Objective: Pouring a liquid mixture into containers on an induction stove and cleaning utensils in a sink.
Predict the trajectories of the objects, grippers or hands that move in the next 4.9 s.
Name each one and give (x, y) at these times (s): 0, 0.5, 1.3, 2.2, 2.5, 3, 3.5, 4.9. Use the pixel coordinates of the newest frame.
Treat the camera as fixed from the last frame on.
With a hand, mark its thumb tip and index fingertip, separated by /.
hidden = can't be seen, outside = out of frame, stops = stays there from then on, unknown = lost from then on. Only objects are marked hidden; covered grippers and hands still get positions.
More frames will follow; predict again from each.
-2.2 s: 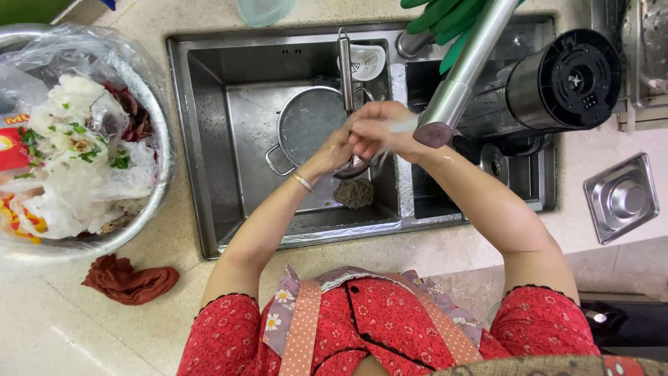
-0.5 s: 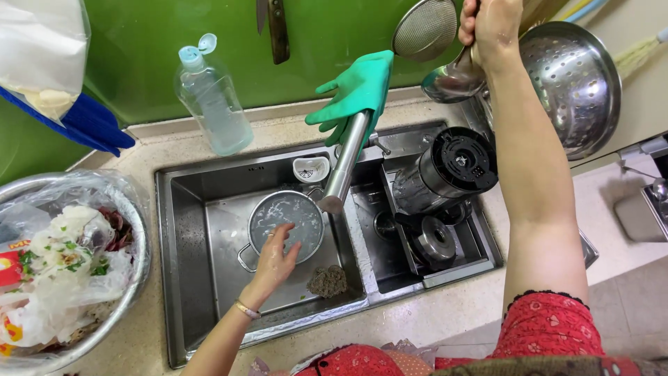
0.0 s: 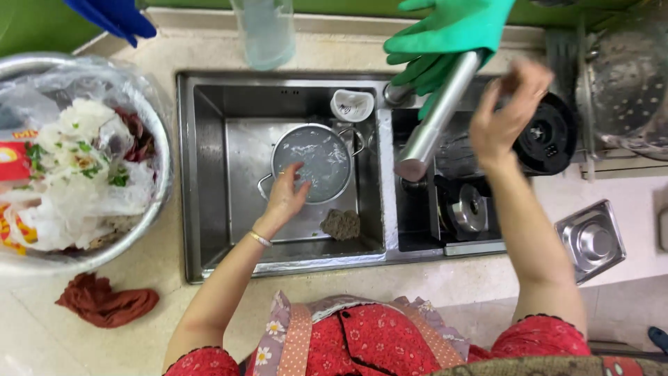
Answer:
two-handled steel pot: (311, 164) (307, 169) (310, 176) (318, 174) stops
left hand: (308, 182)/(300, 162) (278, 186)/(263, 170) (279, 191)/(269, 184) (283, 187)/(272, 173) (281, 187)/(270, 169) stops
right hand: (494, 83)/(512, 63) (311, 124)/(313, 115) (315, 170)/(311, 164) (306, 196)/(307, 193) (322, 175)/(316, 168) (327, 181)/(324, 172) (323, 195)/(322, 190) (319, 186)/(317, 183)

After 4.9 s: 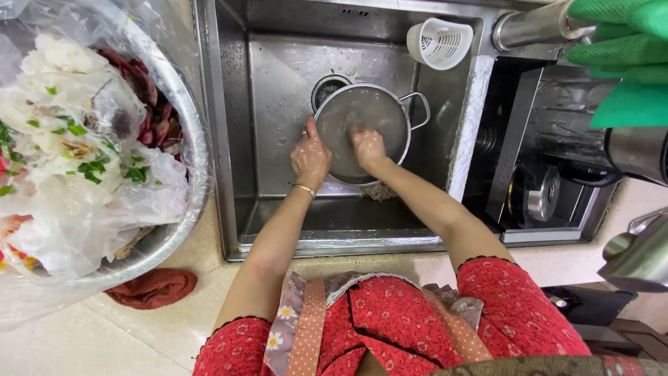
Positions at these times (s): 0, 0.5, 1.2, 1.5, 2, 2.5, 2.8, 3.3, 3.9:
two-handled steel pot: (361, 134) (362, 137) (358, 136) (360, 137) (368, 157) (393, 166) (397, 188) (368, 143) (375, 141)
dark steel wool scourer: hidden hidden (363, 167) (472, 130) (532, 99) (389, 110) (399, 130) (423, 137) (405, 157)
left hand: (320, 146)/(307, 115) (319, 143)/(308, 118) (330, 172)/(328, 159) (337, 178)/(335, 178) (341, 179)/(354, 170) (377, 199)/(384, 194) (374, 213)/(376, 207) (350, 185)/(346, 165) (368, 197)/(371, 192)
right hand: (358, 138)/(355, 132) (361, 145)/(363, 143) (368, 172)/(364, 154) (483, 122)/(468, 103) (538, 90)/(529, 75) (389, 127)/(404, 110) (399, 128)/(406, 110) (437, 136)/(430, 126) (411, 152)/(411, 144)

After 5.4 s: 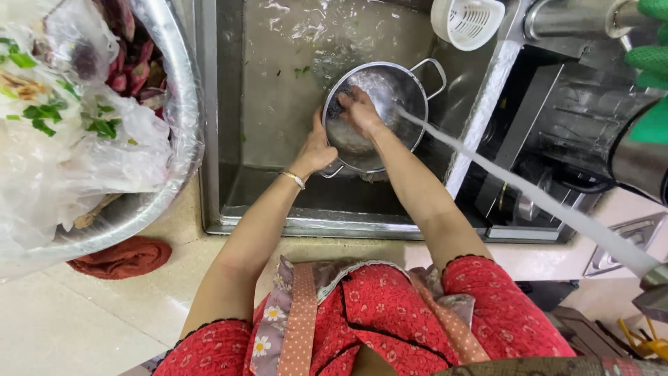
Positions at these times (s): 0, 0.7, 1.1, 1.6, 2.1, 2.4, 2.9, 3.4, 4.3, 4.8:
two-handled steel pot: (375, 116) (378, 118) (381, 121) (380, 115) (378, 114) (378, 113) (377, 114) (378, 115) (377, 111) (366, 104)
dark steel wool scourer: (338, 104) (351, 145) (350, 146) (382, 113) (381, 105) (378, 103) (374, 100) (363, 116) (360, 79) (416, 127)
left hand: (328, 147)/(316, 101) (338, 151)/(322, 103) (344, 146)/(323, 105) (341, 145)/(324, 110) (339, 144)/(319, 106) (338, 143)/(319, 106) (339, 140)/(319, 105) (338, 142)/(320, 106) (340, 140)/(318, 105) (350, 157)/(350, 154)
right hand: (337, 98)/(338, 89) (362, 140)/(363, 131) (355, 140)/(358, 129) (381, 133)/(383, 110) (375, 120)/(377, 100) (361, 103)/(362, 74) (378, 114)/(377, 98) (371, 122)/(368, 110) (359, 81)/(361, 69) (417, 132)/(424, 104)

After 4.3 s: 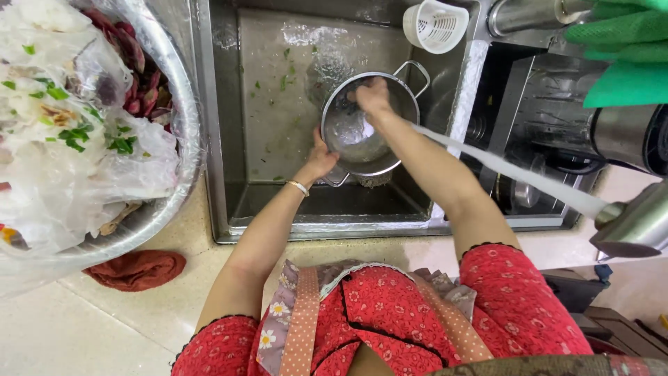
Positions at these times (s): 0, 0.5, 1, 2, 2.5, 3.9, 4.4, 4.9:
two-handled steel pot: (368, 124) (358, 119) (387, 190) (518, 99) (411, 104) (379, 174) (378, 161) (394, 171)
dark steel wool scourer: (350, 97) (399, 130) (394, 126) hidden hidden (405, 210) (393, 242) (391, 112)
left hand: (337, 154)/(314, 125) (348, 169)/(348, 166) (361, 209)/(371, 199) (485, 196)/(502, 180) (377, 184)/(389, 173) (381, 82)/(357, 70) (318, 169)/(317, 117) (367, 180)/(396, 130)
right hand: (349, 99)/(350, 89) (400, 133)/(404, 109) (389, 128)/(404, 108) (556, 142)/(520, 124) (458, 139)/(436, 131) (380, 217)/(404, 190) (380, 255)/(379, 220) (368, 163)/(368, 148)

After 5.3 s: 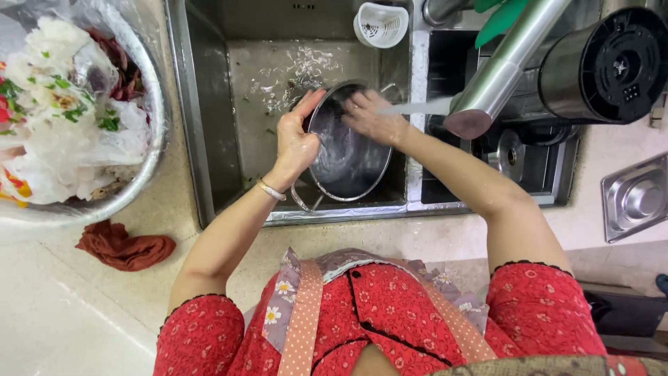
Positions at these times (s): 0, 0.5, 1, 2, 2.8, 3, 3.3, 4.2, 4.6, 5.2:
two-handled steel pot: (347, 141) (363, 139) (352, 103) (355, 95) (325, 100) (322, 107) (325, 109) (276, 56) (315, 123) (352, 138)
dark steel wool scourer: (347, 102) (351, 99) (355, 92) (369, 67) (326, 125) (320, 132) (315, 141) hidden hidden hidden
left hand: (310, 132)/(323, 90) (322, 138)/(327, 95) (310, 133)/(291, 81) (333, 132)/(331, 98) (288, 123)/(280, 87) (287, 126)/(282, 90) (290, 132)/(285, 95) (226, 114)/(232, 80) (270, 138)/(258, 112) (297, 134)/(296, 140)
right hand: (355, 127)/(347, 121) (368, 87)/(348, 81) (396, 112)/(410, 100) (363, 86)/(367, 44) (302, 142)/(321, 108) (318, 140)/(313, 120) (311, 147)/(309, 130) (360, 90)/(349, 96) (354, 56)/(345, 76) (432, 83)/(422, 79)

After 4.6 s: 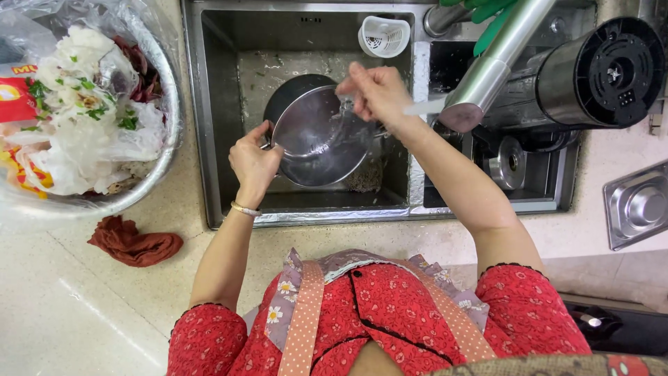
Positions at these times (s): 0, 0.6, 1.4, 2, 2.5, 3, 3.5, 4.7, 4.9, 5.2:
two-handled steel pot: (318, 132) (354, 146) (358, 123) (363, 132) (366, 142) (355, 113) (343, 127) (458, 136) (463, 142) (442, 150)
left hand: (276, 146)/(265, 121) (301, 143)/(300, 148) (266, 114)/(268, 96) (321, 128)/(329, 136) (310, 151)/(310, 142) (313, 138)/(303, 138) (307, 159)/(300, 156) (407, 185)/(425, 187) (422, 184)/(448, 184) (425, 189)/(449, 194)
right hand: (355, 68)/(347, 87) (430, 93)/(420, 90) (454, 129)/(446, 142) (310, 203)/(326, 188) (468, 92)/(453, 97) (342, 116)/(345, 112) (385, 106)/(370, 99) (528, 58)/(470, 72) (533, 60)/(484, 76) (499, 62)/(474, 91)

